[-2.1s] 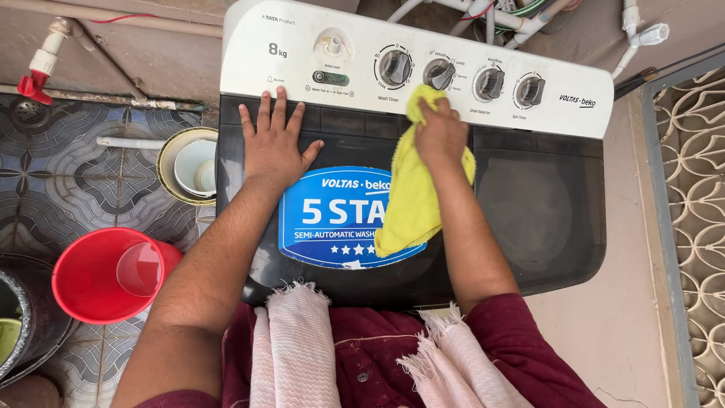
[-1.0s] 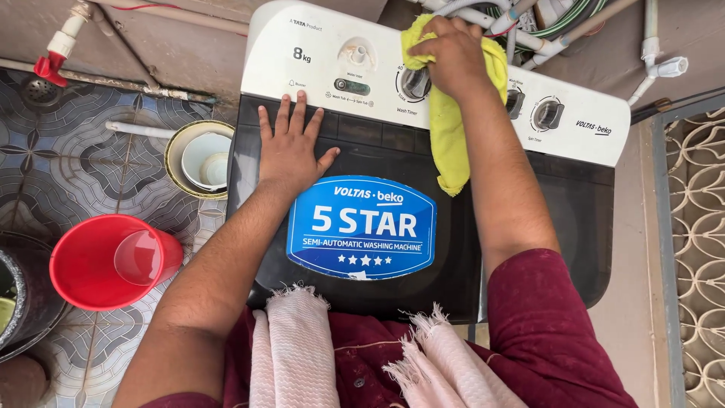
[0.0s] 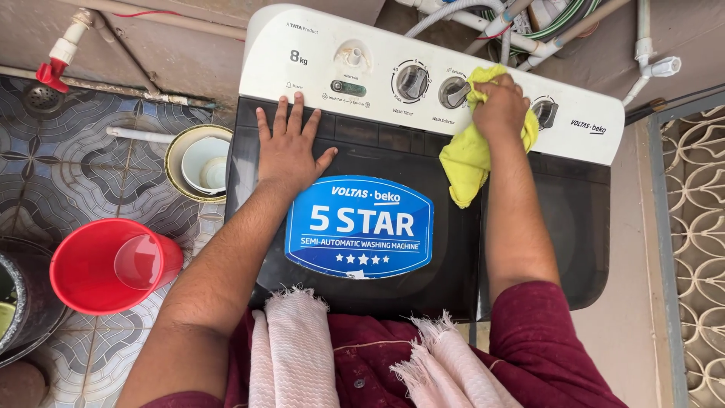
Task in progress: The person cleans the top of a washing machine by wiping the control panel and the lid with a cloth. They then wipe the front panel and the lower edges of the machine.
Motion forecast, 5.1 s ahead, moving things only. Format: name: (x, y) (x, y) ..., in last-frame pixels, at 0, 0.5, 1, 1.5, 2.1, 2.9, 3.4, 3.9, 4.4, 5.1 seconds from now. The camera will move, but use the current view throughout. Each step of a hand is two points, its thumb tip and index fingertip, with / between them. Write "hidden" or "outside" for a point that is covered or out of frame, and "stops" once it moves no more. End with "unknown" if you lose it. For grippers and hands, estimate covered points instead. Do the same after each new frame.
yellow cloth: (476, 142) (454, 159) (457, 150) (463, 158) (463, 170) (451, 162) (423, 142) (400, 153) (382, 147) (420, 197)
right hand: (479, 105)/(474, 88) (458, 116)/(453, 100) (445, 113)/(456, 84) (479, 112)/(501, 87) (437, 142)/(434, 121) (440, 104)/(436, 98) (433, 87)/(448, 57) (368, 119)/(364, 88) (361, 111)/(356, 80) (432, 145)/(470, 115)

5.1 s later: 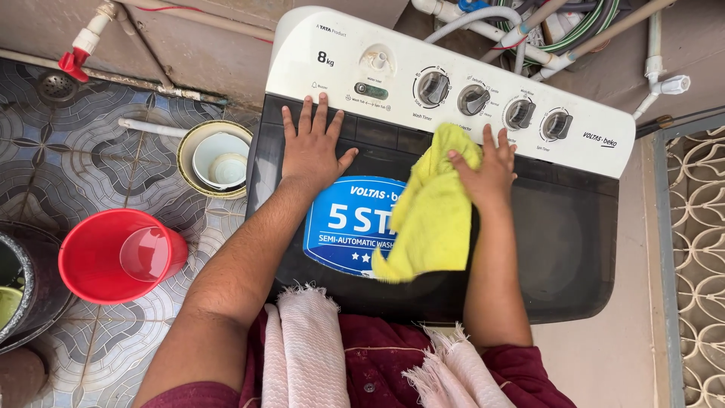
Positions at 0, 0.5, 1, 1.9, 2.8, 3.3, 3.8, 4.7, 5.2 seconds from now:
yellow cloth: (434, 204) (377, 174) (390, 185) (466, 181) (470, 184) (527, 143) (531, 142) (498, 198) (490, 168)
right hand: (449, 153)/(488, 126) (384, 133)/(378, 103) (417, 144)/(418, 115) (503, 157)/(516, 137) (511, 159)/(519, 139) (563, 101)/(564, 82) (577, 101)/(570, 84) (476, 165)/(472, 147) (546, 145)/(563, 125)

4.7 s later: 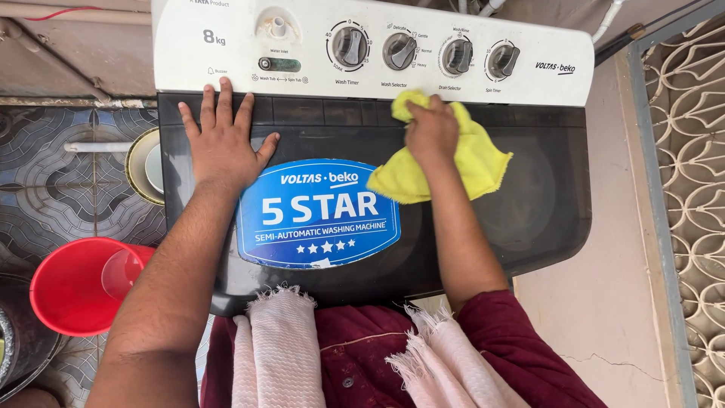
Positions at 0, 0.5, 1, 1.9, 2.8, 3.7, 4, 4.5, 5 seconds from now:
yellow cloth: (444, 153) (435, 123) (462, 109) (374, 155) (414, 164) (411, 265) (404, 237) (338, 188) (399, 207)
left hand: (275, 136)/(246, 96) (274, 137)/(247, 98) (277, 139)/(250, 99) (277, 140)/(250, 99) (279, 138)/(252, 98) (267, 133)/(250, 103) (269, 136)/(254, 105) (271, 137)/(257, 108) (273, 139)/(259, 110)
right hand: (415, 123)/(407, 104) (487, 86)/(499, 61) (493, 72)/(520, 40) (363, 122)/(357, 100) (391, 132)/(420, 110) (380, 268)/(375, 247) (380, 214)/(371, 198) (312, 165)/(307, 141) (401, 175)/(401, 155)

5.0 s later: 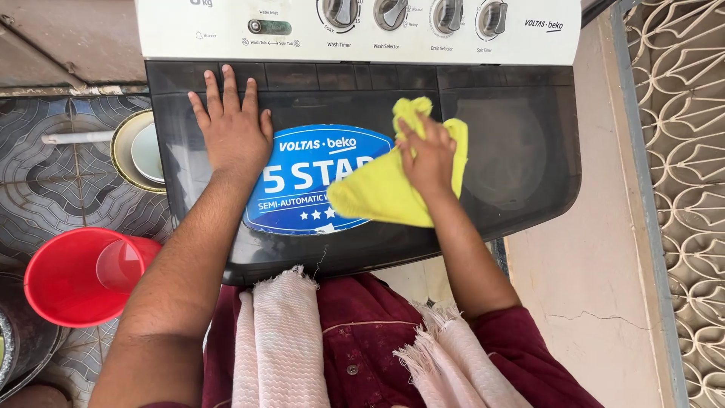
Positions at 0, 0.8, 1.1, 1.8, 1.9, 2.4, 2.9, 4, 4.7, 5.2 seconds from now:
yellow cloth: (399, 176) (433, 118) (447, 101) (491, 85) (487, 96) (496, 28) (488, 96) (320, 100) (305, 43) (285, 33)
right hand: (399, 143)/(399, 122) (447, 89)/(453, 69) (452, 70)/(466, 43) (511, 62)/(514, 38) (499, 71)/(498, 47) outside (494, 69)/(509, 44) (281, 94)/(257, 62) outside outside

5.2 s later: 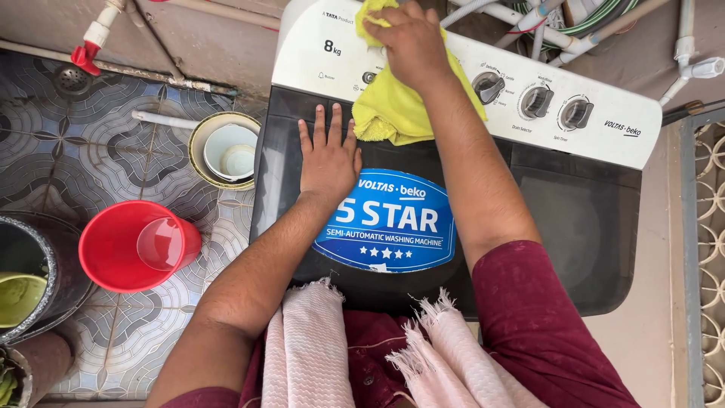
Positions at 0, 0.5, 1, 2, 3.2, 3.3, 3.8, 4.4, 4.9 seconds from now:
yellow cloth: (406, 88) (405, 83) (417, 155) (383, 238) (492, 286) (482, 297) (505, 228) (412, 259) (478, 258)
left hand: (357, 151)/(349, 122) (357, 149)/(351, 121) (356, 182)/(337, 122) (307, 181)/(303, 137) (348, 164)/(329, 122) (348, 162)/(327, 120) (345, 173)/(327, 129) stops
right hand: (387, 37)/(366, 22) (404, 22)/outside (369, 158)/(367, 129) (329, 274)/(317, 251) (480, 273)/(488, 248) (465, 294)/(473, 268) (501, 204)/(496, 183) (367, 242)/(362, 221) (579, 238)/(579, 204)

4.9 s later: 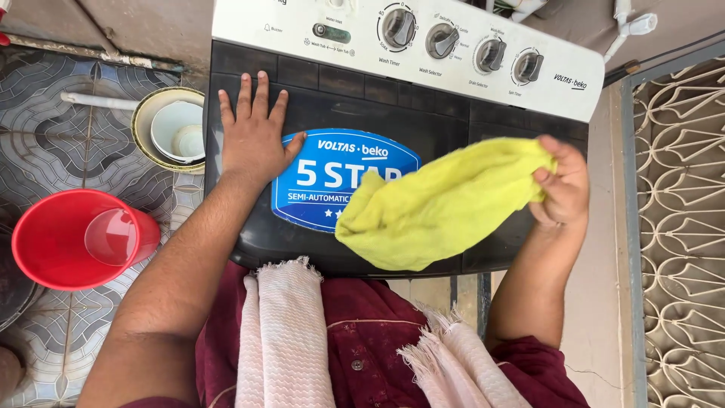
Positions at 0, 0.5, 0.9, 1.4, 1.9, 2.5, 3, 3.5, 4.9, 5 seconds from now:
yellow cloth: (444, 204) (399, 166) (406, 157) (360, 150) (413, 149) (410, 139) (416, 144) (417, 143) (409, 162) (406, 160)
right hand: (536, 171)/(535, 139) (384, 113)/(410, 89) (403, 111)/(422, 89) (338, 91)/(359, 68) (456, 80)/(459, 68) (420, 87)/(414, 74) (449, 61)/(470, 43) (433, 63)/(448, 61) (421, 81)/(424, 55) (413, 76)/(418, 46)

